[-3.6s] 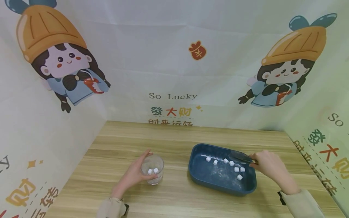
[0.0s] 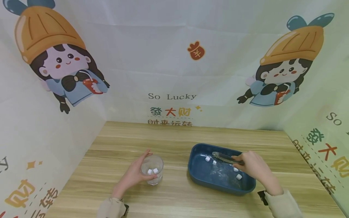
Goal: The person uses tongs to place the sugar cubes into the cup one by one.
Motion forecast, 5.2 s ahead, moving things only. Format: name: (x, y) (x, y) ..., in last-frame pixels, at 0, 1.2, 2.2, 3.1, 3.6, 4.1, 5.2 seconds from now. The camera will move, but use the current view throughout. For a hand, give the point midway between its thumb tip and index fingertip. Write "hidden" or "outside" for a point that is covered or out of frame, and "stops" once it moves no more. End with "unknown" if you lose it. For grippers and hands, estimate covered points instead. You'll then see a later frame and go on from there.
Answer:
metal tongs: (227, 159) (226, 149) (210, 138) (188, 136) (176, 140) (169, 150) (166, 158)
white sugar cube: hidden hidden hidden (170, 131) (162, 140) (156, 152) hidden
right hand: (223, 158) (221, 149) (206, 139) (187, 137) (178, 141) (172, 150) (170, 156)

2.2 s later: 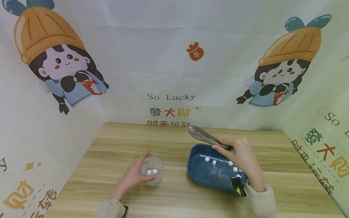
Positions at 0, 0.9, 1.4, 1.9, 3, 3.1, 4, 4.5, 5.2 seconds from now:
metal tongs: (209, 139) (187, 136) (175, 141) (169, 150) (166, 158) (166, 158) (169, 159) (175, 159) (188, 158)
white sugar cube: hidden (169, 131) (161, 141) (156, 153) hidden hidden hidden hidden hidden
right hand: (206, 139) (187, 137) (178, 141) (171, 150) (169, 156) (169, 156) (171, 155) (176, 156) (187, 155)

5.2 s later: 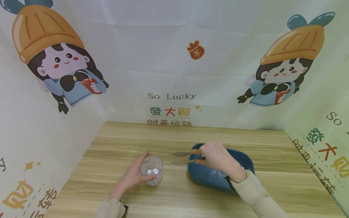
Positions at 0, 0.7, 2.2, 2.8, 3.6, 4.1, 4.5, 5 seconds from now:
metal tongs: (189, 157) (201, 159) (240, 157) (244, 161) (244, 165) stops
right hand: (187, 155) (200, 158) (234, 156) (241, 161) (243, 162) (242, 159) stops

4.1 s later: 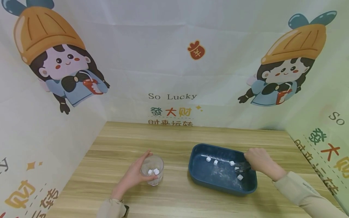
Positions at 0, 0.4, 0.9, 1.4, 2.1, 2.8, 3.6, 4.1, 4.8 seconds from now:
metal tongs: (244, 166) (244, 166) (244, 167) (241, 168) (233, 169) (227, 165) (220, 156) (213, 151) (194, 147)
white sugar cube: (237, 168) (236, 168) (236, 168) (232, 169) (221, 169) (210, 162) (201, 149) (193, 144) (174, 144)
right hand: (243, 160) (242, 159) (243, 160) (240, 164) (231, 166) (223, 163) (216, 156) (210, 150) (194, 146)

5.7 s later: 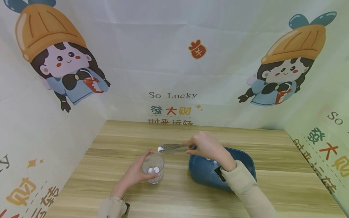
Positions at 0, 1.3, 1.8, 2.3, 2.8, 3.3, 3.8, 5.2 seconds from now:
metal tongs: (177, 148) (172, 159) (172, 159) (175, 159) (181, 159) (189, 160) (199, 157) (231, 162)
right hand: (179, 146) (172, 156) (173, 156) (175, 156) (181, 157) (188, 158) (198, 156) (226, 161)

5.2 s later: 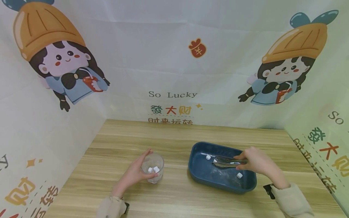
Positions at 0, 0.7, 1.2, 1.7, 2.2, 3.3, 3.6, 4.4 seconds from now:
metal tongs: (231, 162) (241, 159) (241, 156) (242, 156) (240, 159) (239, 160) (239, 160) (236, 162)
white sugar cube: (232, 162) (232, 162) (232, 162) (232, 162) (232, 162) (232, 162) (233, 162) (221, 159)
right hand: (226, 161) (237, 159) (237, 157) (237, 156) (236, 156) (235, 157) (236, 158) (231, 161)

